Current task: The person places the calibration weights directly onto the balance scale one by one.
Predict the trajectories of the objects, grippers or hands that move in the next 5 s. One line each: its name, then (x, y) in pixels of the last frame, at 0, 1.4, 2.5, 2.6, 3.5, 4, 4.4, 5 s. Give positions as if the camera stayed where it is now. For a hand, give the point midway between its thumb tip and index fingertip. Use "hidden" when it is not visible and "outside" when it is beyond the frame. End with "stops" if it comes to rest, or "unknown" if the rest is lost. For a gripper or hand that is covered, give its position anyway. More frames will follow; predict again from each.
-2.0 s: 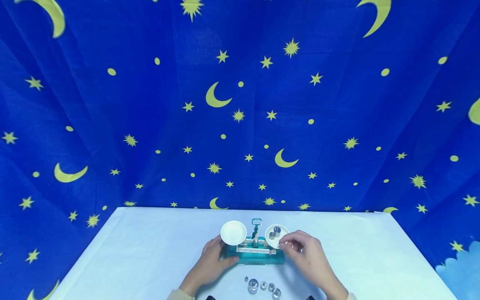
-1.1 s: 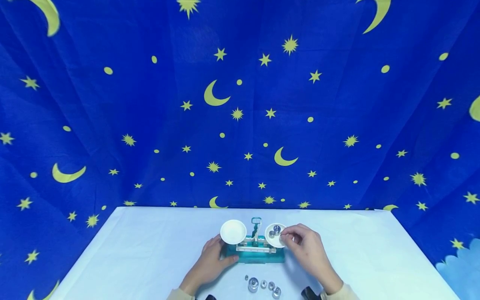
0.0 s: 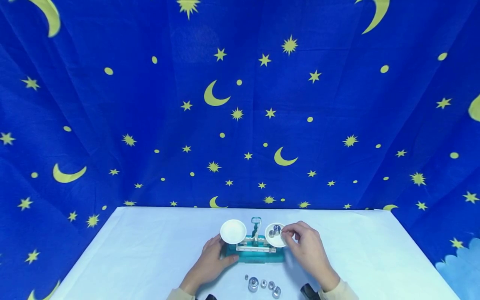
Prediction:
right hand: (282, 234) (284, 237) (279, 267) (278, 270) (276, 282) (273, 289) stops

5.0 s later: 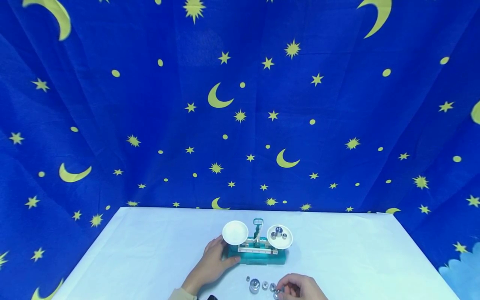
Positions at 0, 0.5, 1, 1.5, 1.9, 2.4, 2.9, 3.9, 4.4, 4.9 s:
medium silver calibration weight: (277, 294) (277, 294) (277, 294) (277, 294) (278, 293) (280, 289) (283, 282) (283, 269) (284, 260) (283, 253)
right hand: (276, 294) (276, 294) (275, 293) (275, 292) (276, 289) (278, 286) (280, 281) (280, 266) (281, 259) (281, 253)

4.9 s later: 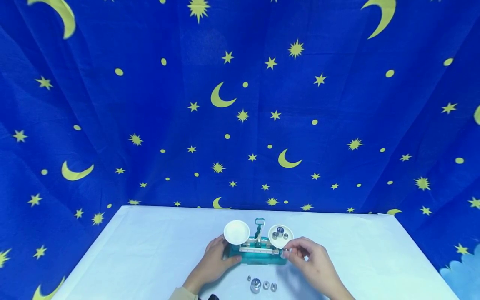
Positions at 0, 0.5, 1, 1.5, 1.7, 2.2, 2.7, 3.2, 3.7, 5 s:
medium silver calibration weight: (285, 253) (285, 246) (284, 242) (284, 241) stops
right hand: (282, 253) (283, 245) (283, 242) (281, 241) (281, 240) (280, 240) (280, 239) (283, 239) (280, 243) (259, 267)

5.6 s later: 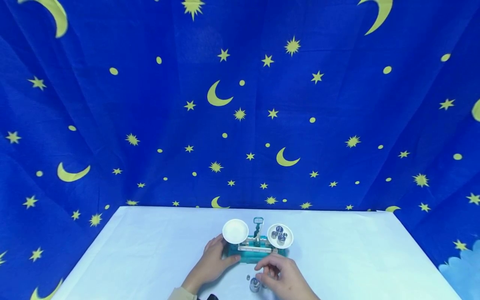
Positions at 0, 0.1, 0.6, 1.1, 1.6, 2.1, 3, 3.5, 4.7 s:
right hand: (254, 273) (253, 274) (250, 279) (249, 281) (250, 283) (250, 284) (250, 285) (251, 285) (251, 280)

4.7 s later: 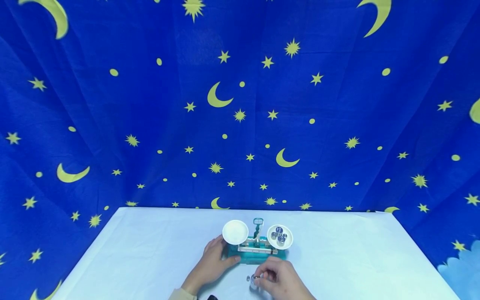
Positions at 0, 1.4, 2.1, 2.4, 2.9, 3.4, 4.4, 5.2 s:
large silver calibration weight: (254, 282) (255, 266) (249, 252) (245, 246) (241, 240) (237, 237) (231, 233) (231, 233)
right hand: (251, 281) (251, 265) (245, 250) (242, 245) (238, 239) (234, 235) (228, 231) (228, 230)

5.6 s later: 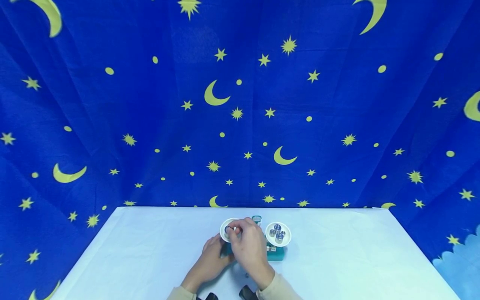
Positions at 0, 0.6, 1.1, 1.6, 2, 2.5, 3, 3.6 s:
right hand: (227, 228) (227, 227) (229, 229) (237, 235) (242, 242) (249, 252) (259, 259) (267, 271)

